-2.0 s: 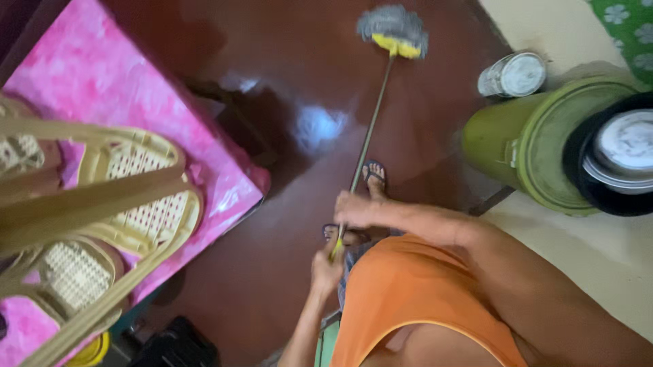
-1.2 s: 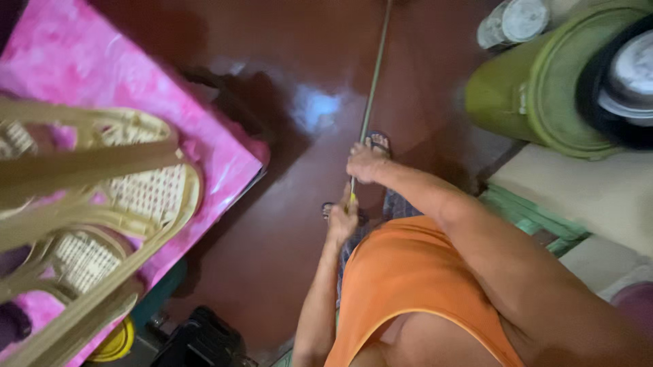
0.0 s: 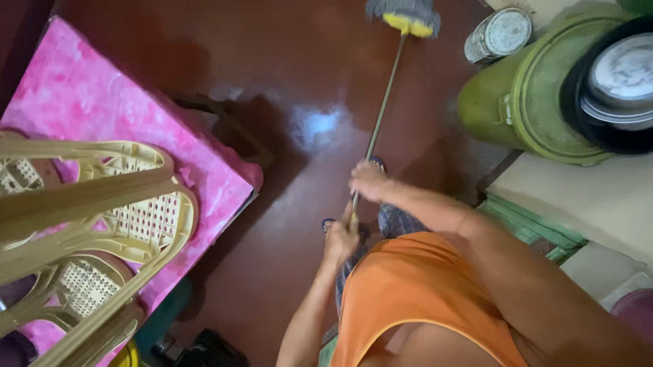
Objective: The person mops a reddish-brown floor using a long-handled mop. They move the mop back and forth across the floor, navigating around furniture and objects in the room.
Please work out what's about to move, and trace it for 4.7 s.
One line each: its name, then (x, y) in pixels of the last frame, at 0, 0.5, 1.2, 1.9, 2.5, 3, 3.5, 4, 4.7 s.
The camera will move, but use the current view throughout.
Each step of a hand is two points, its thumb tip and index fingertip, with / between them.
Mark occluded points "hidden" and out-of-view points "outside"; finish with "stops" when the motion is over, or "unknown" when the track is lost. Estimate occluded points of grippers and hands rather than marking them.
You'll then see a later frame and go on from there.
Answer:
long-handled mop with grey and yellow head: (383, 112) (394, 81) (333, 226) (410, 94) (366, 153) (300, 260) (322, 198) (331, 153) (316, 267)
left hand: (354, 219)/(351, 202) (365, 187)/(362, 172) (282, 363)/(276, 341) (363, 202)/(360, 185) (324, 269)/(322, 257) outside (303, 318)/(298, 301) (319, 259)/(311, 241) outside
right hand: (362, 191)/(361, 189) (371, 164)/(369, 160) (302, 326)/(304, 311) (373, 176)/(373, 174) (339, 234)/(341, 235) outside/(293, 355) (319, 271)/(319, 269) (333, 215)/(324, 209) (350, 351)/(348, 345)

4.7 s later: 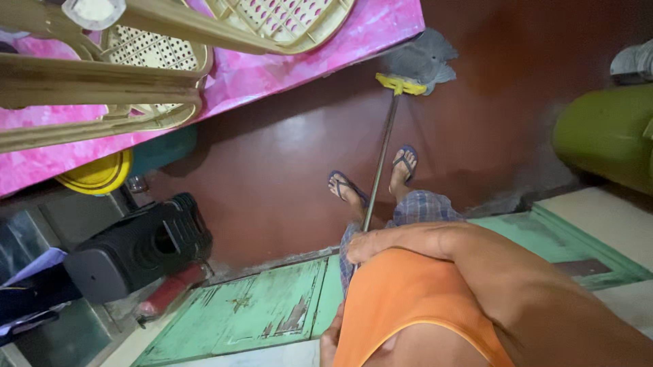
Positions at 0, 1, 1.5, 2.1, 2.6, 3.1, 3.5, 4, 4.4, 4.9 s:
long-handled mop with grey and yellow head: (381, 168) (385, 156) (436, 143) (543, 103) (405, 149) (355, 169) (441, 161) (471, 168) (355, 193) (394, 187)
left hand: (346, 311)/(348, 296) (310, 290)/(309, 267) (326, 221)/(337, 199) (424, 164)/(428, 148) (301, 209)/(312, 193) (222, 230)/(236, 212) (338, 206)/(341, 196) (363, 211)/(374, 198) (237, 244)/(250, 227) (274, 215)/(289, 202)
right hand: (364, 263)/(363, 257) (339, 239)/(339, 236) (360, 193)/(356, 188) (443, 143)/(440, 139) (327, 191)/(322, 189) (255, 216)/(262, 215) (353, 188)/(353, 185) (384, 192)/(385, 192) (266, 229)/(268, 219) (302, 202)/(299, 199)

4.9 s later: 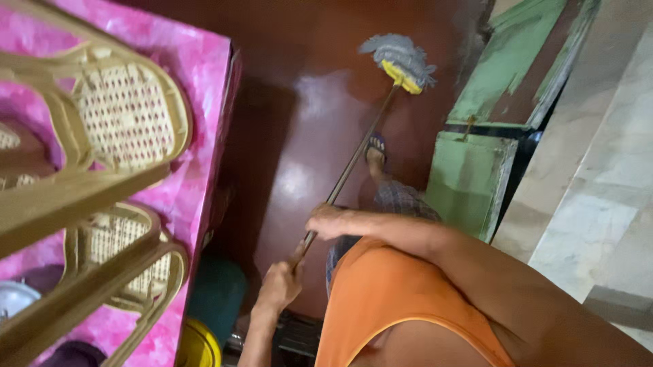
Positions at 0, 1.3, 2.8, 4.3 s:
long-handled mop with grey and yellow head: (360, 150) (333, 203) (350, 188) (347, 182)
left hand: (300, 264)/(302, 244) (277, 336)/(276, 311) (315, 334)/(307, 309) (318, 320)/(313, 300)
right hand: (322, 233)/(319, 233) (305, 281)/(305, 275) (333, 275)/(333, 271) (337, 260)/(337, 260)

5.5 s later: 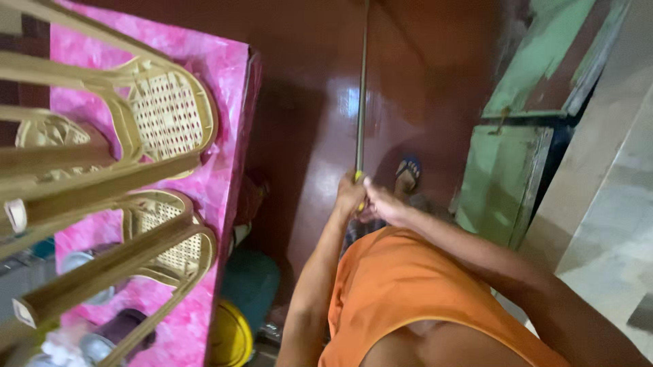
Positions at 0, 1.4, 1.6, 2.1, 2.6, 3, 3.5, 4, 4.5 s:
long-handled mop with grey and yellow head: (364, 56) (415, 244) (414, 235) (351, 151) (362, 171) (400, 243) (348, 216) (289, 179) (341, 198)
left hand: (365, 175)/(361, 167) (441, 286)/(417, 260) (439, 271)/(413, 247) (382, 192)/(355, 175) (390, 210)/(367, 192) (422, 266)/(400, 248) (374, 229)/(355, 218) (327, 204)/(306, 200) (383, 221)/(360, 215)
right hand: (367, 180)/(354, 200) outside outside (404, 263)/(405, 250) (420, 287)/(419, 270) outside/(483, 359) (445, 329)/(443, 309) (357, 254)/(355, 241) (442, 296)/(436, 278)

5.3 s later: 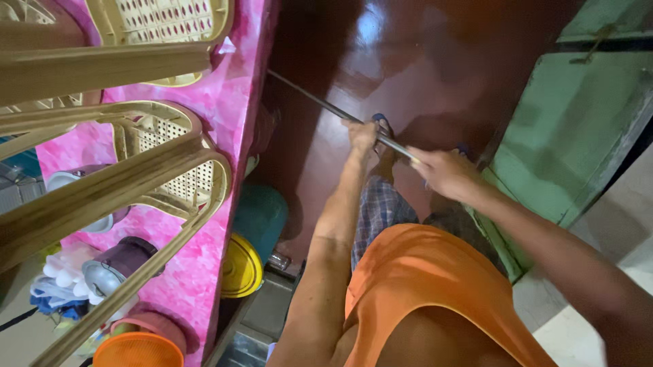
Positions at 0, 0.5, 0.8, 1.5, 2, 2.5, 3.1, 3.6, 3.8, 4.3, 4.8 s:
long-handled mop with grey and yellow head: (311, 97) (306, 97) (362, 110) (454, 151) (426, 113) (444, 163) (320, 99) (329, 90) (362, 70) (475, 71) (390, 85)
left hand: (371, 122)/(342, 123) (371, 123)/(340, 126) (424, 141)/(388, 134) (502, 210)/(470, 189) (464, 151)/(427, 130) (497, 199)/(455, 181) (382, 120)/(352, 125) (394, 105)/(379, 102) (441, 101)/(440, 98) (537, 50)/(490, 79) (438, 64)/(410, 86)
right hand: (414, 165)/(406, 149) (398, 156)/(393, 143) (478, 203)/(474, 184) (574, 308)/(569, 284) (523, 269)/(526, 243) (613, 325)/(599, 302) (426, 174)/(422, 157) (440, 150)/(433, 131) (539, 121)/(522, 99) outside (642, 31)/(606, 18)

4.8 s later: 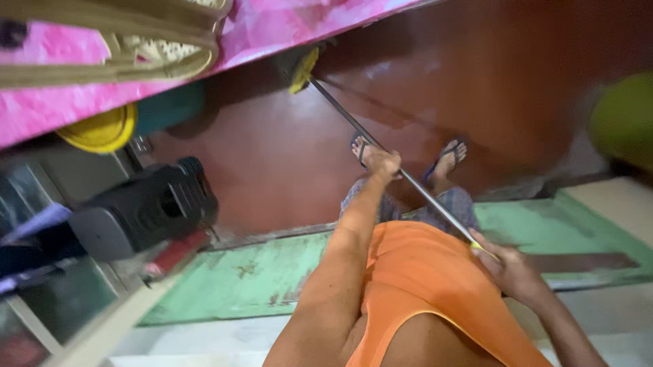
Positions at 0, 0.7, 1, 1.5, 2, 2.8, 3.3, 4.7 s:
long-handled mop with grey and yellow head: (362, 131) (445, 164) (410, 147) (299, 142) (308, 124) (386, 117) (277, 103) (371, 134)
left hand: (395, 149)/(369, 141) (493, 179)/(460, 172) (454, 144)/(424, 153) (357, 145)/(339, 154) (378, 128)/(354, 139) (445, 114)/(425, 125) (354, 102)/(337, 115) (428, 111)/(420, 115)
right hand: (474, 254)/(472, 232) outside (617, 220)/(609, 198) (414, 194)/(407, 176) (426, 158)/(417, 144) (554, 155)/(540, 139) (390, 127)/(383, 116) (522, 119)/(503, 109)

